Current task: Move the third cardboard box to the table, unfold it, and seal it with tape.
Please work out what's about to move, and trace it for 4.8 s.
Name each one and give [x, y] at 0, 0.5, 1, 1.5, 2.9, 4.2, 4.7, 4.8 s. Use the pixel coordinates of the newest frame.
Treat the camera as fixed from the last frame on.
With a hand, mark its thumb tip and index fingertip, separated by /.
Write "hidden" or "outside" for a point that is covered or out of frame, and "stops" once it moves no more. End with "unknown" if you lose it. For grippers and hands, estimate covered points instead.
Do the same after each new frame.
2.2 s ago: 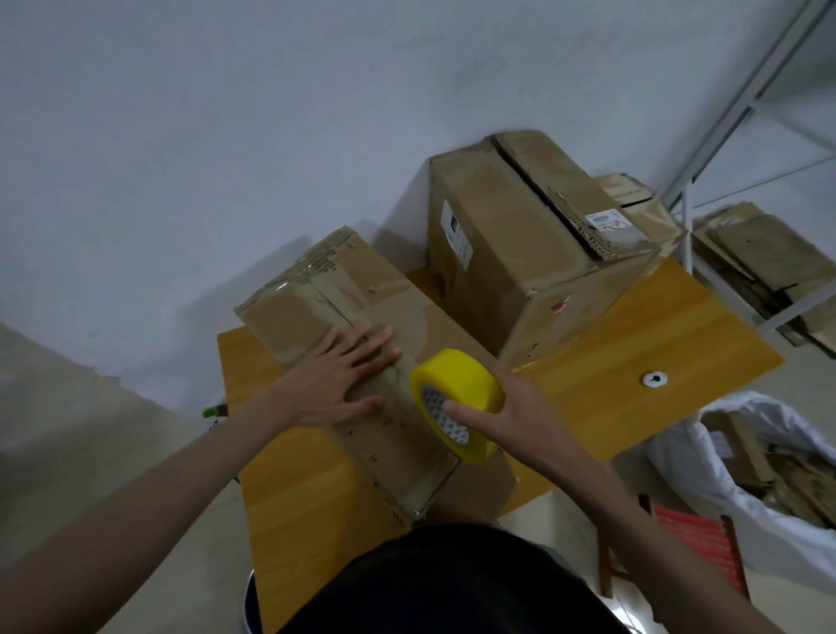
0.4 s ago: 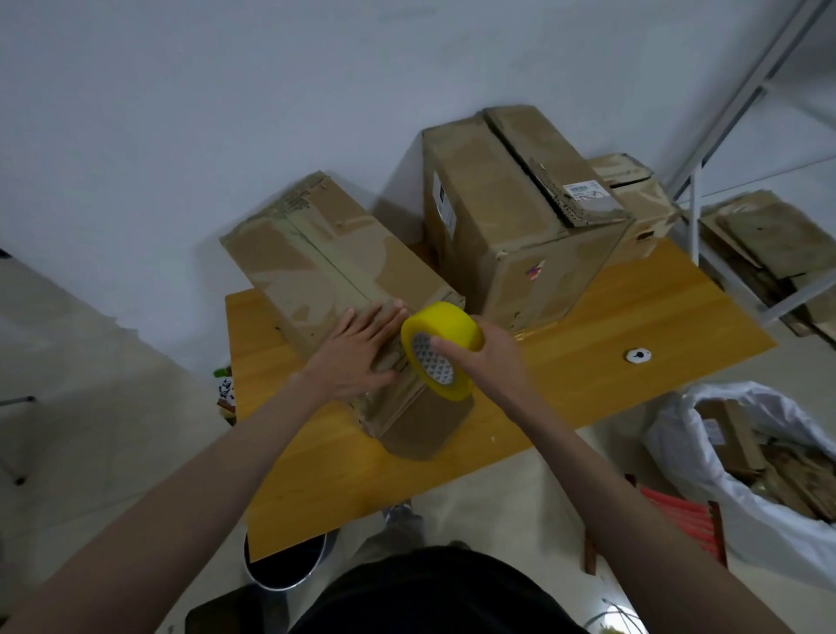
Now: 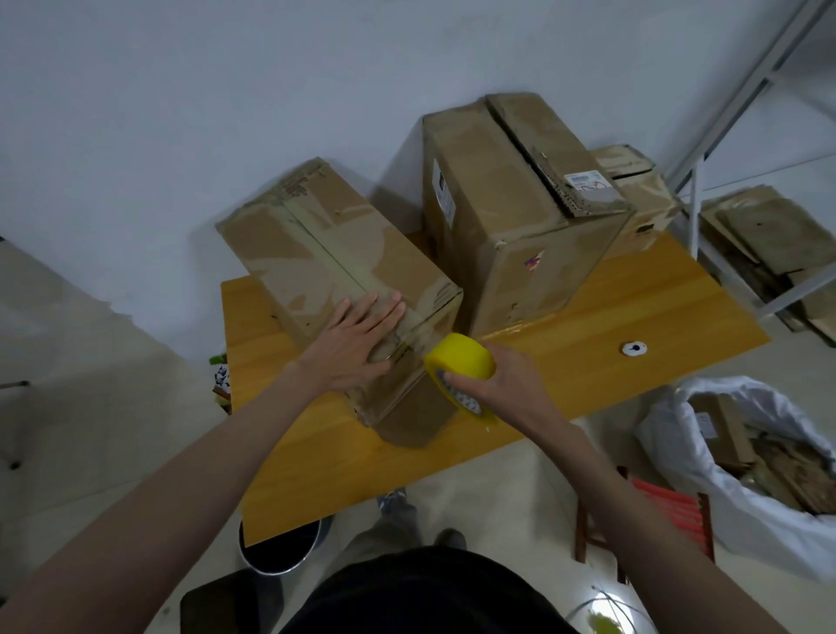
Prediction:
long narrow cardboard box: [342, 285] [343, 279] [345, 272] [367, 284] [360, 279] stops
yellow tape roll: [462, 373] [437, 376] [443, 393] [443, 393] [443, 393] [445, 379] [451, 391] [451, 393]
small white box cutter: [634, 349] [634, 349] [634, 349] [634, 349] [558, 312] [461, 336] [453, 344] [452, 347]
left hand: [394, 361]/[401, 304] [397, 360]/[406, 308] [400, 361]/[411, 305] [443, 343]/[448, 296] [506, 345]/[505, 309] [450, 371]/[424, 366] [453, 383]/[426, 376] [453, 385]/[426, 377]
right hand: [445, 372]/[463, 366] [435, 403]/[447, 363] [511, 333]/[514, 341] [591, 358]/[595, 348] [554, 314]/[557, 312] [461, 335]/[448, 324] [445, 349]/[443, 344] [442, 353]/[441, 348]

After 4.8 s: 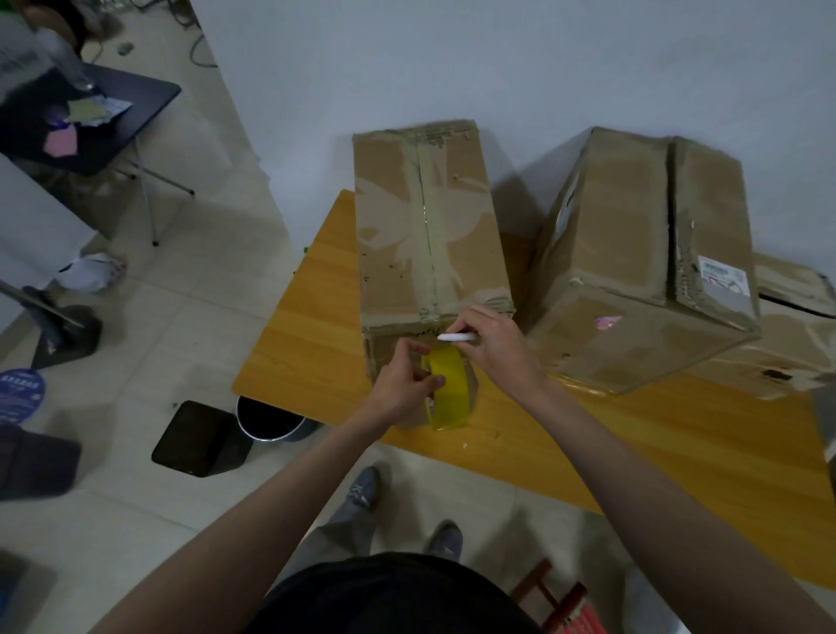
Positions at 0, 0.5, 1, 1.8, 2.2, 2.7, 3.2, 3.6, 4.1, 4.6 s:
yellow tape roll: [447, 387] [451, 385] [443, 385] [446, 384] [440, 391] [435, 402] [436, 387] [459, 392] [474, 414] [486, 421]
small white box cutter: [456, 337] [507, 349] [516, 452] stops
left hand: [444, 376]/[427, 354] [447, 372]/[432, 352] [446, 371]/[431, 351] [449, 366]/[434, 348] [441, 372]/[427, 354] [434, 386]/[420, 364] [435, 386]/[423, 354] [460, 361]/[458, 346] [474, 394]/[477, 397] [489, 388]/[484, 389]
right hand: [452, 342]/[454, 337] [504, 352]/[502, 348] [525, 452]/[524, 446] [449, 329]/[451, 331] [440, 322]/[445, 326] [438, 308]/[457, 341] [451, 368]/[454, 380] [473, 415]/[491, 393] [489, 424]/[500, 388] [507, 435]/[513, 428]

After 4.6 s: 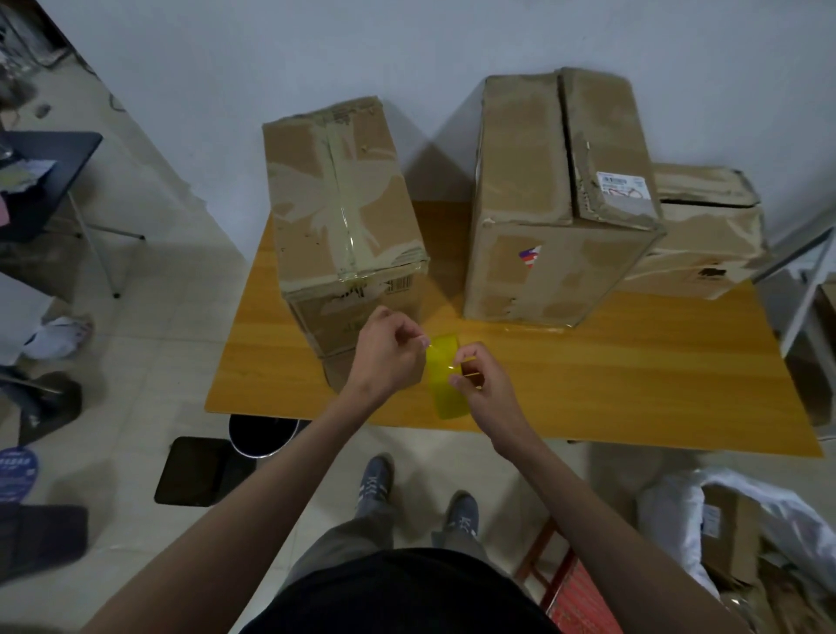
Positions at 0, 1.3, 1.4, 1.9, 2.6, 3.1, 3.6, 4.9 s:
left hand: [423, 338]/[419, 340] [365, 277]/[356, 232] [366, 276]/[357, 238] [336, 235]/[335, 201] [334, 175]/[329, 148] [327, 121]/[321, 99] [320, 106]/[319, 118] [403, 301]/[412, 272]
right hand: [453, 378]/[455, 370] [418, 307]/[423, 304] [405, 273]/[405, 269] [347, 239]/[349, 218] [338, 177]/[337, 153] [330, 122]/[328, 99] [335, 106]/[336, 113] [446, 291]/[451, 270]

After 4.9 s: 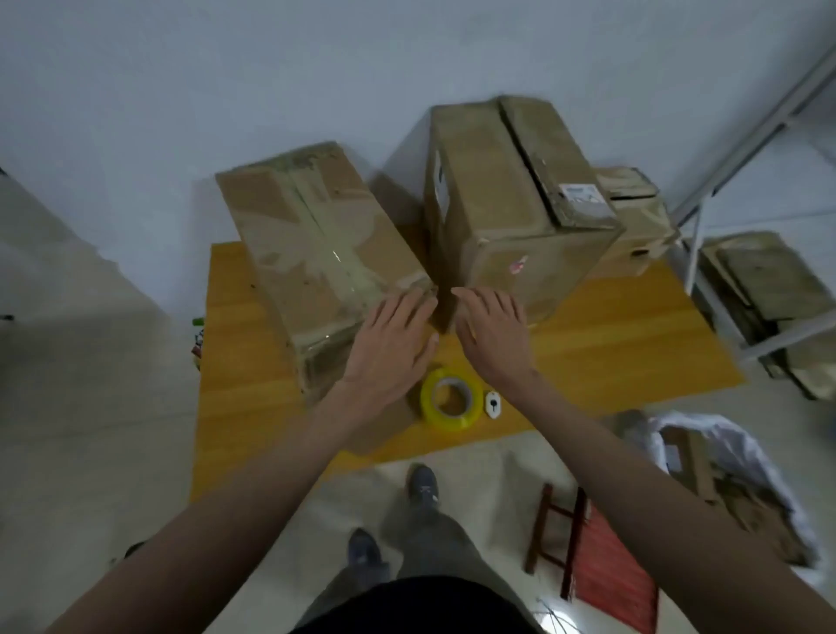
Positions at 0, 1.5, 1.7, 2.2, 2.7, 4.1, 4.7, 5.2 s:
yellow tape roll: hidden [462, 394] [470, 379] [473, 310] [460, 275] [343, 197] [390, 252] [380, 147]
left hand: [433, 333]/[429, 303] [428, 391]/[434, 371] [439, 377]/[444, 364] [448, 289]/[449, 295] [396, 204]/[396, 211] [263, 177]/[265, 192] [313, 206]/[312, 218] [296, 137]/[292, 147]
right hand: [464, 314]/[462, 293] [474, 430]/[477, 406] [479, 419]/[483, 392] [488, 344]/[490, 321] [469, 247]/[472, 266] [340, 160]/[353, 175] [390, 217]/[406, 211] [384, 141]/[380, 105]

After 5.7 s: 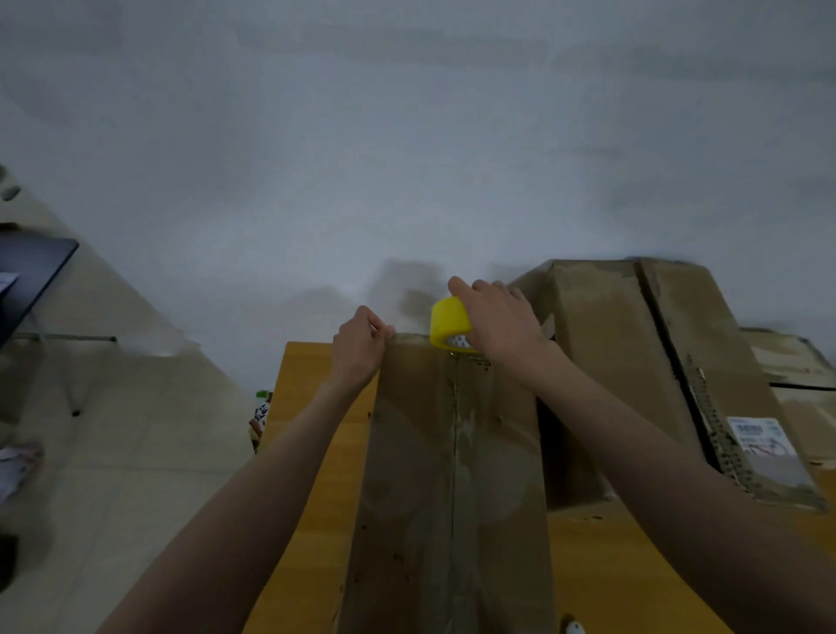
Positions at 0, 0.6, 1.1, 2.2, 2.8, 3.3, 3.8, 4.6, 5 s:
long narrow cardboard box: [453, 486] [453, 486] [453, 486] [401, 524] [368, 529] [374, 531] [381, 522] [308, 520] [299, 521]
yellow tape roll: [457, 324] [466, 319] [462, 329] [467, 362] [443, 371] [496, 368] [503, 371] [505, 408] [500, 453]
left hand: [391, 323]/[380, 330] [385, 320]/[375, 323] [384, 335]/[387, 338] [381, 395]/[368, 363] [375, 420]/[352, 370] [385, 422]/[363, 372] [413, 416]/[397, 370] [406, 426]/[406, 370] [411, 435]/[414, 379]
right hand: [476, 322]/[456, 284] [479, 336]/[494, 306] [478, 344]/[489, 323] [475, 375]/[496, 347] [458, 388]/[485, 367] [529, 383]/[527, 343] [516, 382]/[534, 341] [501, 435]/[533, 397] [501, 474]/[527, 459]

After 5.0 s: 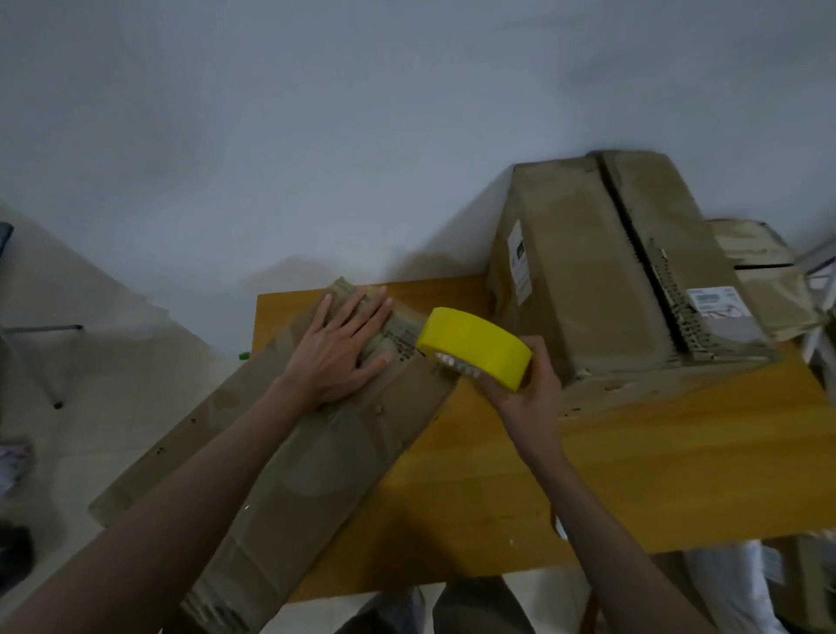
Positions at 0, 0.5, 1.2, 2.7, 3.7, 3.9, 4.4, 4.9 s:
long narrow cardboard box: [294, 451] [296, 447] [266, 433] [275, 458] [291, 389] [286, 383] [287, 382] [293, 384]
yellow tape roll: [474, 349] [516, 381] [489, 415] [454, 474] stops
small white box cutter: [560, 527] [560, 527] [560, 527] [563, 514] [514, 414] [492, 407] [447, 397] [445, 391]
left hand: [389, 352]/[385, 298] [403, 361]/[401, 305] [428, 406]/[443, 346] [461, 417]/[435, 350] [417, 420]/[447, 379] [404, 414]/[440, 372] [403, 425]/[412, 373] [456, 452]/[404, 423]
right hand: [477, 369]/[502, 352] [517, 401]/[546, 378] [488, 448]/[504, 414] [571, 526]/[565, 508] [512, 420]/[507, 412] [490, 411]/[487, 406] [449, 403]/[428, 395] [452, 399]/[428, 392]

